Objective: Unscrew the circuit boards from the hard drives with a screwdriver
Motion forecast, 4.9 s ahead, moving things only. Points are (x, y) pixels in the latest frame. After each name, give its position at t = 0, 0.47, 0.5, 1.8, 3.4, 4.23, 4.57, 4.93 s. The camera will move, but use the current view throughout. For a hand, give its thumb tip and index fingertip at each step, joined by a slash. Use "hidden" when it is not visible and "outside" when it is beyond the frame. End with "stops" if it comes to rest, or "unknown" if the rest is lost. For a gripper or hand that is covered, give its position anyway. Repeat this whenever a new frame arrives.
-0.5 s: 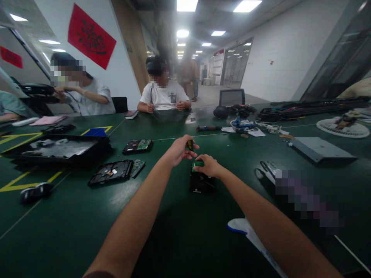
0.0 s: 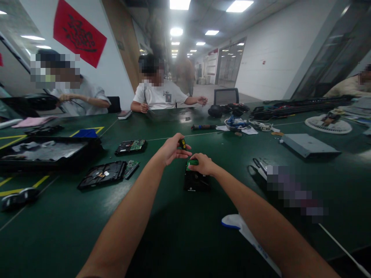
right hand: (189, 167)/(191, 159) (189, 166)/(191, 160) (189, 166)/(191, 160) (189, 162)/(190, 158) (262, 170)/(254, 167) (205, 140)/(201, 136) (197, 151)/(196, 152) (190, 162)/(190, 161)

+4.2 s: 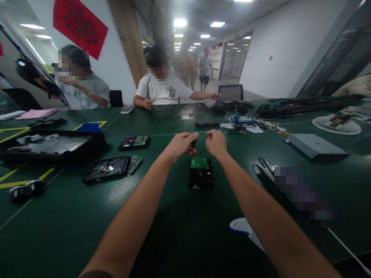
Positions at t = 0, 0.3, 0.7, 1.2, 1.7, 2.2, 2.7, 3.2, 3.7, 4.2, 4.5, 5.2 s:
right hand: (211, 138)/(206, 134) (202, 149)/(201, 150) (195, 160)/(195, 158) (193, 162)/(196, 158) stops

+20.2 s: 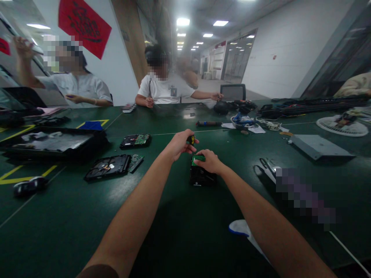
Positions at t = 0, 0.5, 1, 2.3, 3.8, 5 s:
yellow and black screwdriver: (191, 141) (191, 140) (192, 141) (189, 139) (193, 154) (195, 154)
left hand: (194, 132)/(196, 137) (193, 132)/(195, 136) (196, 131)/(195, 135) (192, 128)/(192, 133) (193, 154)/(192, 153) (193, 155)/(193, 154)
right hand: (195, 161)/(197, 155) (195, 161)/(197, 155) (195, 161)/(197, 155) (194, 161)/(196, 156) (194, 161)/(196, 155) (201, 152)/(198, 153)

